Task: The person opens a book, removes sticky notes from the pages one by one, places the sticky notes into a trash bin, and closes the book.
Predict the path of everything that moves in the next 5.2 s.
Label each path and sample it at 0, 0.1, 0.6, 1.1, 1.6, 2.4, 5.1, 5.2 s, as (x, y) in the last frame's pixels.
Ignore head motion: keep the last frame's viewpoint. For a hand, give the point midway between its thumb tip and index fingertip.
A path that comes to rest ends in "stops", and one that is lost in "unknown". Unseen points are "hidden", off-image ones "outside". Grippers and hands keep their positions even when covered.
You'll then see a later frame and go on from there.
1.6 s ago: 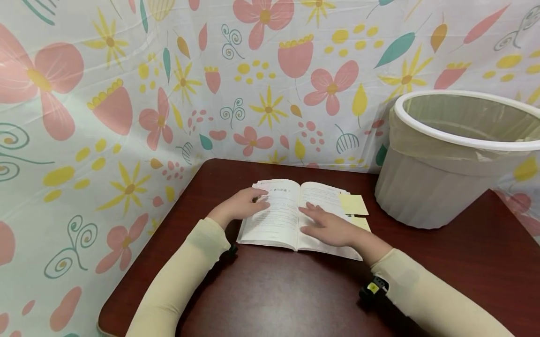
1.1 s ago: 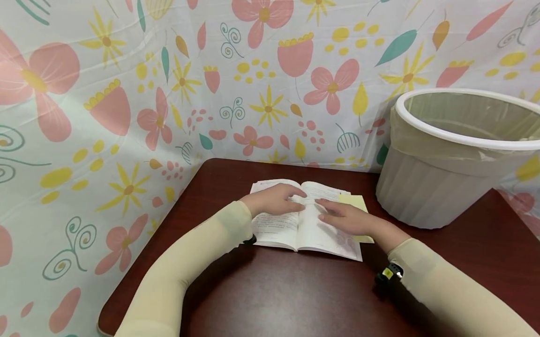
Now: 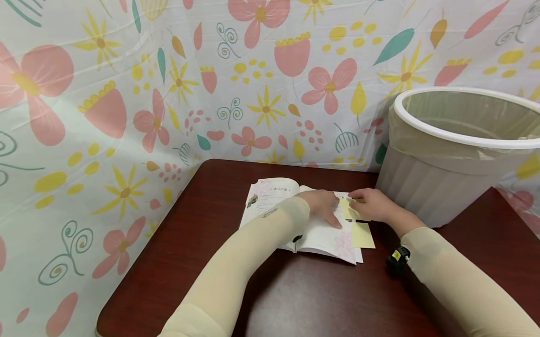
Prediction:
right hand: (358, 199) (360, 199) (363, 199) (362, 203) (363, 205) (367, 211) unknown

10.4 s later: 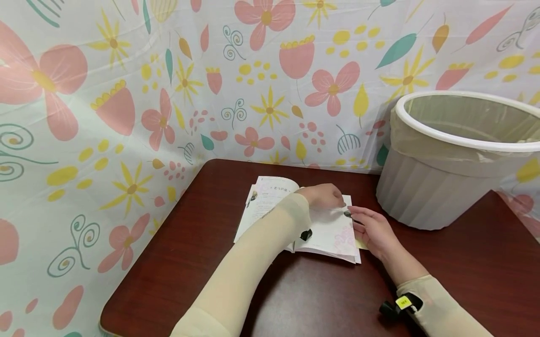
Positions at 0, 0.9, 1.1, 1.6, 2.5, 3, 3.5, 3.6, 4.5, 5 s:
left hand: (353, 204) (351, 202) (344, 201) (322, 210) (275, 217) unknown
right hand: (357, 211) (353, 212) (353, 212) (354, 212) (356, 208) (341, 205) (328, 200) (330, 198) (293, 228) (291, 235)

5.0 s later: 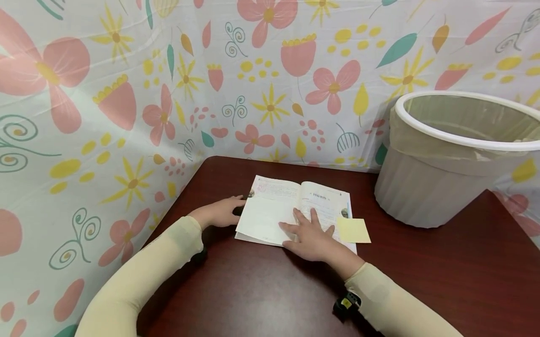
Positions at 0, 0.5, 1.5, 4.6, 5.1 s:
left hand: (259, 210) (266, 202) (343, 215) (347, 220) (347, 219)
right hand: (290, 232) (311, 224) (365, 226) unknown

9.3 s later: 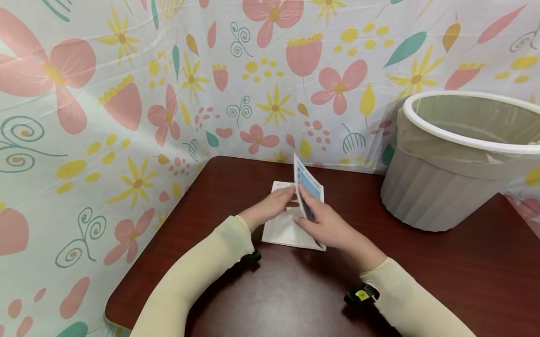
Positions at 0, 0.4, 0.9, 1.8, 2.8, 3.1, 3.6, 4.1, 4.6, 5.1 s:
paperback book: (300, 210) (296, 212) (297, 214) (302, 216) (306, 215) (306, 215) (306, 214) (327, 210) (372, 199) (347, 205)
left hand: (309, 187) (281, 179) (286, 190) (315, 205) (315, 209) (315, 209) (316, 211) (323, 217) (317, 200) (277, 180)
right hand: (306, 200) (285, 217) (283, 226) (329, 211) (330, 195) (341, 195) (331, 202) (353, 194) (374, 173) unknown

